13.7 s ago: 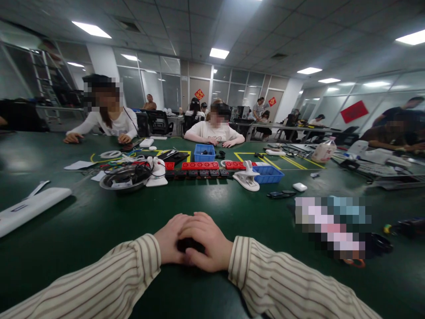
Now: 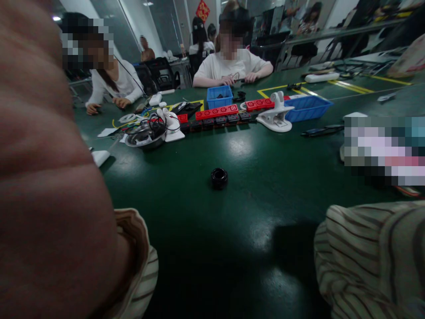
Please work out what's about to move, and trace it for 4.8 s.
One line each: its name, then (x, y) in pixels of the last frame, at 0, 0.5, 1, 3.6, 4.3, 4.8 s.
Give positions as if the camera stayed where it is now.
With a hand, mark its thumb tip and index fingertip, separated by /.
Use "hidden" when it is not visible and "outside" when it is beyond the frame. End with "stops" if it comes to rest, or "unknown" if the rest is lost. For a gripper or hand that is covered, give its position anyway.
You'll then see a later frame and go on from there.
round black plastic fitting: (219, 179) (219, 179) (219, 179) (215, 180) (214, 184) (207, 188)

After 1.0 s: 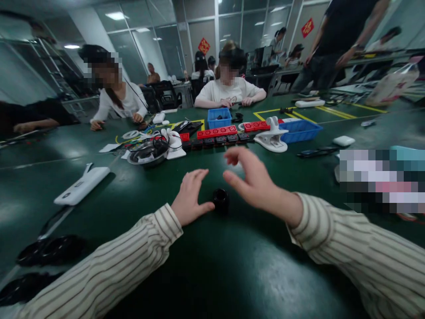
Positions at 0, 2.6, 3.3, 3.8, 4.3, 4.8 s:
round black plastic fitting: (220, 200) (216, 199) (215, 202) (208, 207) (214, 204) (210, 207)
left hand: (218, 204)/(209, 169) (222, 213)/(221, 190) (219, 214)/(220, 191) (215, 213)/(223, 197) (221, 216)/(219, 190) (216, 218)/(221, 200)
right hand: (221, 175)/(222, 164) (227, 181)/(227, 158) (211, 212)/(210, 191) (216, 215)/(212, 207) (208, 212)/(214, 192) (218, 220)/(210, 216)

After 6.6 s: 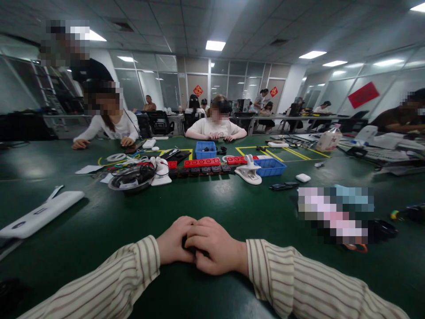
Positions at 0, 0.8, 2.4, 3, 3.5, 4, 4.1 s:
left hand: (195, 257)/(202, 237) (196, 258)/(200, 241) (203, 270)/(204, 230) (198, 259)/(203, 242) (195, 256)/(197, 242) (201, 262)/(203, 237) (202, 264)/(201, 234)
right hand: (195, 256)/(188, 252) (191, 253)/(189, 244) (186, 255)/(193, 230) (194, 262)/(189, 263) (190, 253)/(189, 245) (189, 259)/(185, 241) (185, 252)/(193, 230)

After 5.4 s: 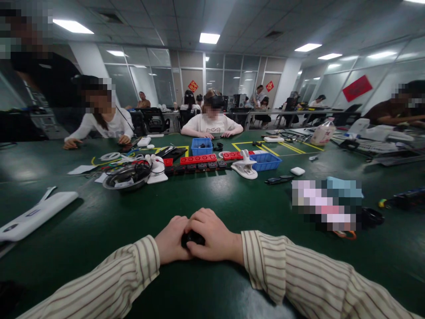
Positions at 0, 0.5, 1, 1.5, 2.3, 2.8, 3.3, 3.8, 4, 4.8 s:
left hand: (193, 250)/(195, 236) (197, 253)/(201, 231) (192, 247)/(194, 237) (200, 255)/(199, 228) (196, 256)/(200, 236) (196, 249)/(195, 235) (193, 253)/(200, 237) (196, 250)/(196, 235) (189, 252)/(194, 242) unknown
right hand: (188, 247)/(188, 236) (189, 252)/(181, 232) (187, 246)/(186, 238) (183, 253)/(186, 227) (187, 257)/(182, 241) (181, 250)/(192, 231) (193, 257)/(185, 252) (183, 248)/(191, 233) (191, 250)/(187, 247) (189, 250)/(186, 243)

